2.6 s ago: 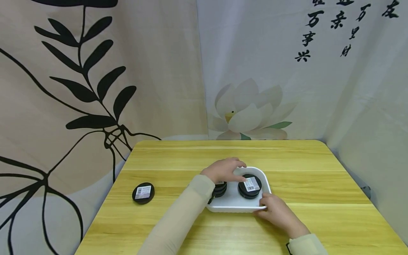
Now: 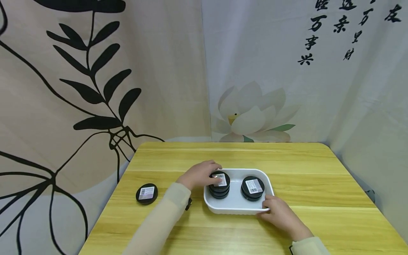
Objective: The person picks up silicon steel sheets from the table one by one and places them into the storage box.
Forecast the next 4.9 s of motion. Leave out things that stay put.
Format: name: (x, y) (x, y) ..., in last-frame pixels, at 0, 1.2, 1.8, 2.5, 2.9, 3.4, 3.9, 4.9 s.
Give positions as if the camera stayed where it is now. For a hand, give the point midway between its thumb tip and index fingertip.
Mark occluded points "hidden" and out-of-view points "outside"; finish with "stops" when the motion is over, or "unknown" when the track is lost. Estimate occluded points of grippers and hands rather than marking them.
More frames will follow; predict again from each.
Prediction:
left hand: (218, 174) (206, 173) (201, 175) (197, 178) (195, 181) (192, 183) (187, 183) (179, 186)

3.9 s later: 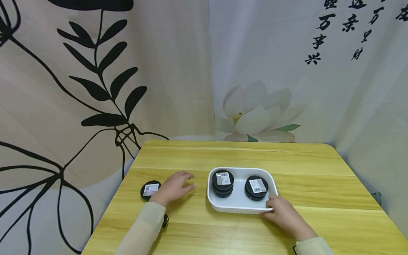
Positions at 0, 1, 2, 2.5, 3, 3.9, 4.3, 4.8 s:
left hand: (191, 181) (183, 183) (173, 184) (168, 182) (164, 181) (158, 184) (155, 186) (152, 188)

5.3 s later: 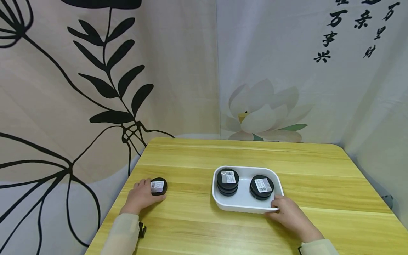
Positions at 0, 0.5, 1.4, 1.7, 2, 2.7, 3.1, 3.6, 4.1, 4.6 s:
black round sheet with barcode label: (157, 187) (157, 187) (159, 183) (159, 182) (159, 181) (166, 178) (169, 177) (176, 175) (180, 174) (183, 173)
left hand: (154, 188) (154, 189) (155, 184) (155, 183) (155, 182) (162, 179) (166, 176) (173, 175) (176, 174) (180, 172)

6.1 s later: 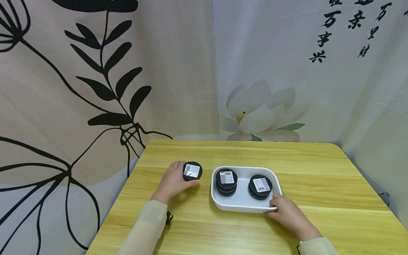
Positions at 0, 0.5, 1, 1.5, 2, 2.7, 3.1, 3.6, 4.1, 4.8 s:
black round sheet with barcode label: (192, 171) (195, 171) (198, 170) (201, 169) (204, 169) (208, 168) (211, 167) (214, 167) (219, 165) (225, 163)
left hand: (190, 171) (192, 171) (195, 170) (198, 170) (201, 170) (205, 169) (208, 168) (212, 167) unknown

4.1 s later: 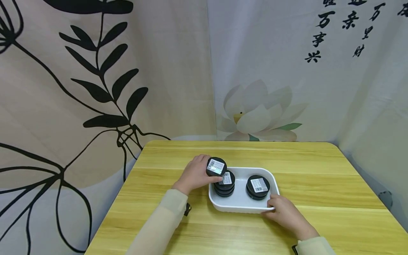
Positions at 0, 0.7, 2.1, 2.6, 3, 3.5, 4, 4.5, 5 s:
black round sheet with barcode label: (216, 166) (223, 164) (233, 165) (236, 166) (237, 167) (240, 168) (242, 168) (247, 170) (250, 172)

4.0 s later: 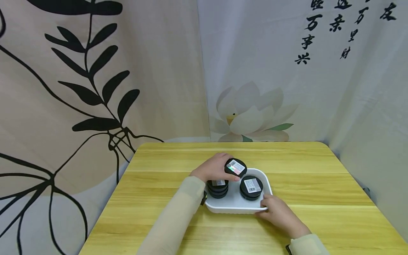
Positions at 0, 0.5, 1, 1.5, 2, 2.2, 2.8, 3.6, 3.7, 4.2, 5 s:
black round sheet with barcode label: (235, 169) (240, 170) (243, 172) (245, 174) (247, 175) (249, 175) (250, 179) (252, 181) stops
left hand: (233, 168) (237, 170) (241, 172) (243, 173) (245, 175) (246, 176) (247, 179) stops

